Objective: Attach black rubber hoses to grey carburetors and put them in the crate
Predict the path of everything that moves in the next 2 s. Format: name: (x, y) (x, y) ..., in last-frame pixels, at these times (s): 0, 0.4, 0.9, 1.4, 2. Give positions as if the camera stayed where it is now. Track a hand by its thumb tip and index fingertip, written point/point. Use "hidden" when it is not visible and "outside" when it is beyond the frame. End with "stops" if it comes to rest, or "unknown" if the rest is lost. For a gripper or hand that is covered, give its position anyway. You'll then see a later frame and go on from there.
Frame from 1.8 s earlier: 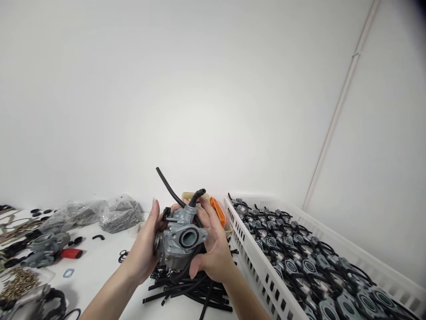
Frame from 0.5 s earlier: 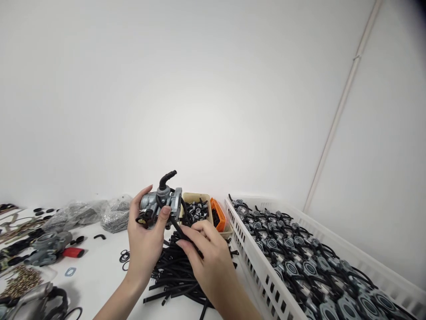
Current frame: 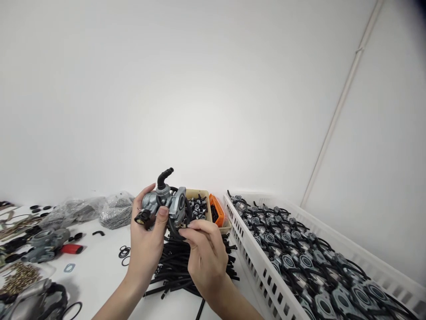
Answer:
grey carburetor: (164, 208) (167, 210) (167, 210) (175, 210) (162, 214)
black rubber hose: (174, 228) (180, 227) (190, 216) (188, 220) (174, 223)
left hand: (166, 201)/(151, 187) (165, 205)/(154, 189) (167, 202)/(154, 189) (177, 203)/(168, 190) (155, 195)/(169, 191)
right hand: (196, 235)/(179, 230) (195, 241)/(183, 234) (182, 235)/(193, 206) (191, 222)/(194, 225) (202, 225)/(205, 220)

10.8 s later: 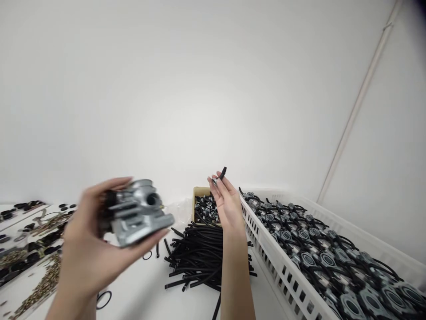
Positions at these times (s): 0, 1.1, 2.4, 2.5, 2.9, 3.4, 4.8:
grey carburetor: (136, 213) (158, 215) (162, 216) (162, 217) (165, 216) (162, 215) (165, 213)
metal cap with black rubber elbow: (220, 176) (192, 203) (194, 192) (194, 192) (196, 192) (193, 190) (190, 189)
left hand: (162, 227)/(137, 181) (168, 221)/(161, 188) (181, 225)/(165, 187) (182, 225)/(166, 187) (182, 224)/(167, 190) (188, 220)/(164, 186) (188, 218)/(166, 184)
right hand: (216, 179)/(217, 174) (186, 206)/(188, 199) (183, 200)/(189, 195) (180, 200)/(188, 193) (182, 194)/(181, 189) (193, 195)/(178, 191) (190, 197)/(180, 192)

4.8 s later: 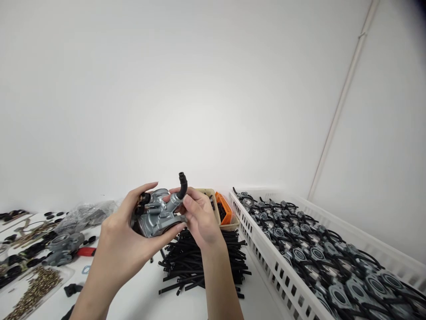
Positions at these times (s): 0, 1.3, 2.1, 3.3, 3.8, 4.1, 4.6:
grey carburetor: (157, 214) (162, 217) (167, 219) (164, 213) stops
metal cap with black rubber elbow: (182, 189) (190, 192) (193, 196) (189, 192) (192, 196) stops
left hand: (180, 218)/(158, 186) (184, 222)/(165, 188) (184, 226)/(170, 190) (187, 217)/(167, 187) (189, 222)/(168, 188) (189, 219)/(166, 187) (187, 217)/(164, 187)
right hand: (181, 197)/(172, 192) (176, 212)/(178, 188) (184, 211)/(178, 201) (179, 199)/(178, 193) (184, 199)/(178, 196) (185, 199)/(179, 196) (185, 198)/(181, 195)

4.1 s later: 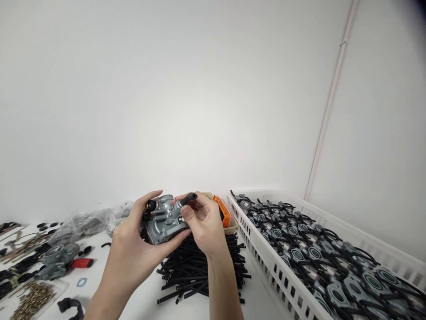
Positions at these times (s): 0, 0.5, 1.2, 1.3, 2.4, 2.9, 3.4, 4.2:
grey carburetor: (163, 220) (163, 218) (172, 239) (172, 237) (83, 201) (98, 194) (120, 198) (119, 201)
metal cap with black rubber elbow: (186, 199) (189, 199) (194, 207) (192, 203) (44, 178) (72, 166) (101, 170) (101, 168)
black rubber hose: hidden hidden hidden hidden hidden (178, 208) (196, 183) (177, 196)
left hand: (185, 224)/(162, 192) (183, 222)/(160, 193) (184, 242)/(185, 204) (183, 239)/(185, 203) (25, 206)/(89, 184) (58, 188)/(97, 180) (100, 187)/(121, 183) (115, 191)/(102, 183)
right hand: (180, 204)/(174, 201) (181, 203)/(177, 200) (193, 204)/(188, 207) (191, 202)/(187, 205) (172, 238)/(172, 231) (190, 188)/(190, 187) (185, 187)/(183, 190) (157, 203)/(176, 209)

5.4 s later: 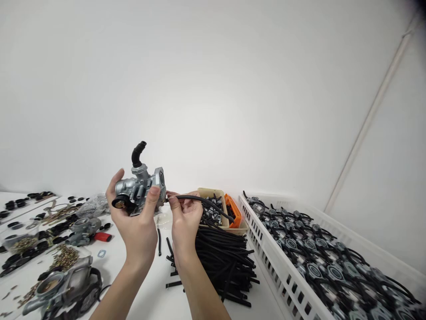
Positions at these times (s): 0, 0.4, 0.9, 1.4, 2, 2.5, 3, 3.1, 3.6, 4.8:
grey carburetor: (141, 191) (141, 188) (175, 198) (174, 204) (174, 209) (177, 211) (177, 226) (176, 227) (179, 211) (139, 193)
metal cap with black rubber elbow: (137, 156) (130, 152) (173, 161) (178, 164) (182, 166) (188, 172) (185, 185) (185, 187) (183, 173) (134, 165)
black rubber hose: (202, 200) (203, 193) (194, 198) (187, 206) (191, 187) (176, 183) (170, 193) (166, 197) (163, 215) (162, 201)
left hand: (156, 183)/(123, 170) (150, 179)/(126, 167) (169, 182)/(173, 179) (168, 184)/(180, 180) (153, 183)/(185, 192) (166, 185)/(185, 189) (171, 189)/(181, 190) (170, 186)/(187, 190) (170, 189)/(180, 184) (147, 191)/(117, 178)
right hand: (171, 194)/(181, 199) (174, 192)/(187, 191) (200, 185)/(207, 188) (190, 190)/(195, 179) (194, 203)/(200, 170) (197, 207)/(200, 170) (198, 235)/(205, 174) (196, 237)/(202, 175) (199, 206)/(202, 170) (180, 205)/(162, 200)

